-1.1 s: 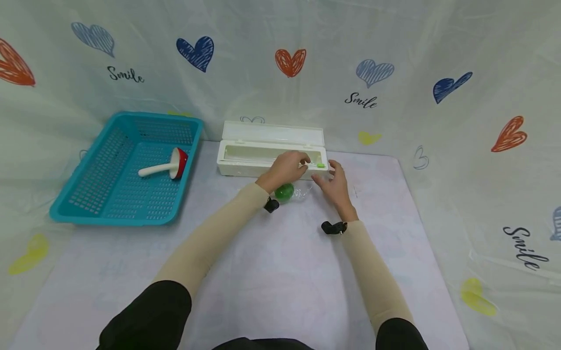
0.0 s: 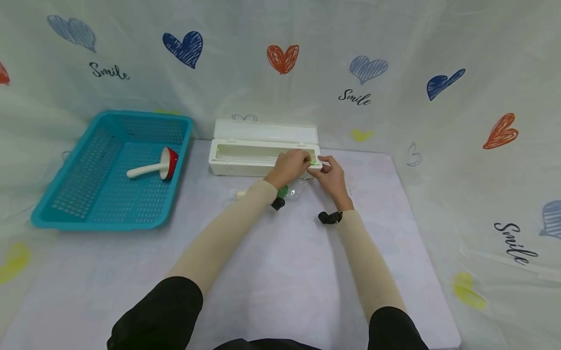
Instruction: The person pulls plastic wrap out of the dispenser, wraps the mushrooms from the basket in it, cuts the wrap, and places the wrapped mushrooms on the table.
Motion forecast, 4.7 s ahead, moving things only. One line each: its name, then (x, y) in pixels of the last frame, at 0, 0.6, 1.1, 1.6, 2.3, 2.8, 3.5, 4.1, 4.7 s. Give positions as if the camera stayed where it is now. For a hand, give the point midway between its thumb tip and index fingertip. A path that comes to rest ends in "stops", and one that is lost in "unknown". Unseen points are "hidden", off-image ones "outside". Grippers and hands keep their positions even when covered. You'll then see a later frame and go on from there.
green-capped toy mushroom in plastic wrap: (282, 193) (282, 193) (282, 193) (282, 193) (282, 193) (282, 193) (282, 193) (282, 193) (262, 206)
small green sliding cutter: (312, 161) (297, 163) (277, 162) (279, 162) (264, 160) (240, 161) (216, 159) stops
left hand: (309, 163) (294, 163) (275, 163) (276, 163) (261, 161) (236, 160) (209, 157) (231, 175) (245, 203)
right hand: (311, 164) (311, 164) (310, 164) (299, 165) unknown

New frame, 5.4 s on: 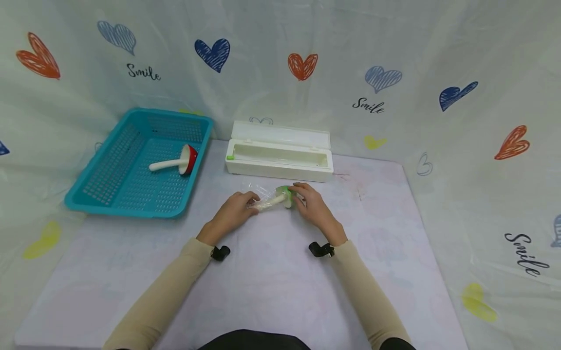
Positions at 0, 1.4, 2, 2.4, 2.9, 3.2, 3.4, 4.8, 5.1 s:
green-capped toy mushroom in plastic wrap: (277, 199) (273, 196) (273, 197) (272, 195) (273, 195) (272, 195) (271, 195) (306, 193) (317, 193)
left hand: (255, 207) (244, 203) (245, 203) (242, 201) (239, 199) (242, 201) (243, 202) (273, 201) (287, 202)
right hand: (288, 193) (288, 195) (287, 196) (285, 194) (287, 190) (286, 191) (286, 192) (322, 190) (336, 189)

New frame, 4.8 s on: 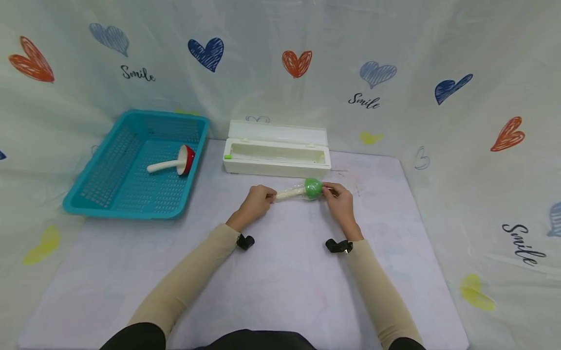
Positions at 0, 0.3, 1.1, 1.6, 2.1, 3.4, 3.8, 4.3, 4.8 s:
green-capped toy mushroom in plastic wrap: (304, 191) (315, 190) (340, 181) (359, 177) (363, 177) stops
left hand: (272, 199) (285, 200) (311, 190) (331, 196) (328, 193) (239, 159) (238, 158) (238, 156) (245, 160)
right hand: (320, 187) (334, 186) (353, 177) (370, 176) (376, 176) (311, 163) (316, 162) (317, 159) (317, 157)

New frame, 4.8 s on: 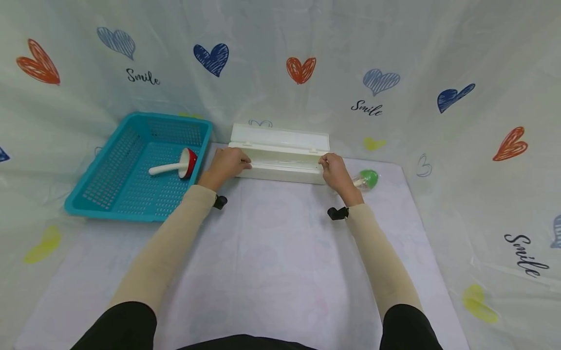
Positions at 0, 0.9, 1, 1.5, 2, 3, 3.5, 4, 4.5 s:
left hand: (247, 164) (245, 156) (245, 158) (242, 159) (237, 151) (234, 149) (229, 141) (228, 142) (231, 149)
right hand: (319, 162) (314, 167) (313, 169) (317, 164) (321, 160) (331, 155) (331, 150) (331, 153) (335, 158)

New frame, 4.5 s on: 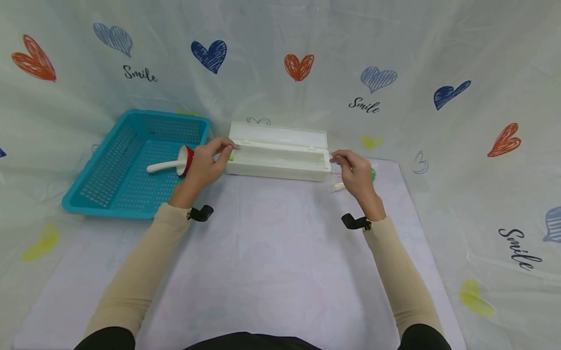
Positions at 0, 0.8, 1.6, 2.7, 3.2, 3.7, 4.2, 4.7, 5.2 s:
red-capped toy mushroom: (177, 162) (177, 162) (177, 162) (177, 162) (177, 162) (177, 162) (177, 162) (177, 161) (175, 136)
clear plastic wrap sheet: (282, 157) (284, 163) (280, 180) (277, 200) stops
left hand: (229, 147) (231, 152) (230, 177) (234, 222) (226, 201) (186, 155) (169, 148) (161, 163) (159, 136)
right hand: (333, 155) (339, 157) (332, 188) (310, 218) stops

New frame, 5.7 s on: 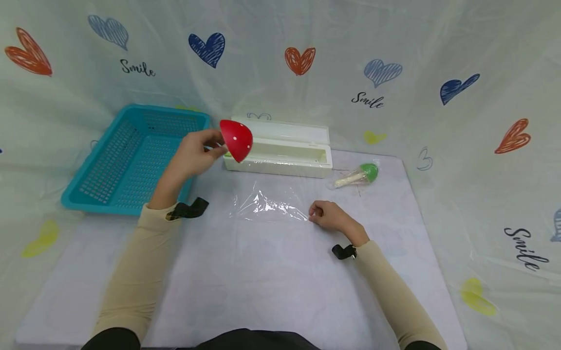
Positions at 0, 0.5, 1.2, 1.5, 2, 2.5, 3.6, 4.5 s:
red-capped toy mushroom: (230, 144) (289, 195) (290, 202) stops
clear plastic wrap sheet: (273, 199) (277, 208) (280, 193) (280, 193) (275, 187) (271, 184) (268, 195) (273, 192)
left hand: (223, 146) (280, 197) (282, 205) (282, 205) (283, 205) (282, 205) (236, 218) (254, 185)
right hand: (308, 219) (308, 218) (321, 217) (323, 211) (307, 197) (293, 199) (289, 196) (288, 195)

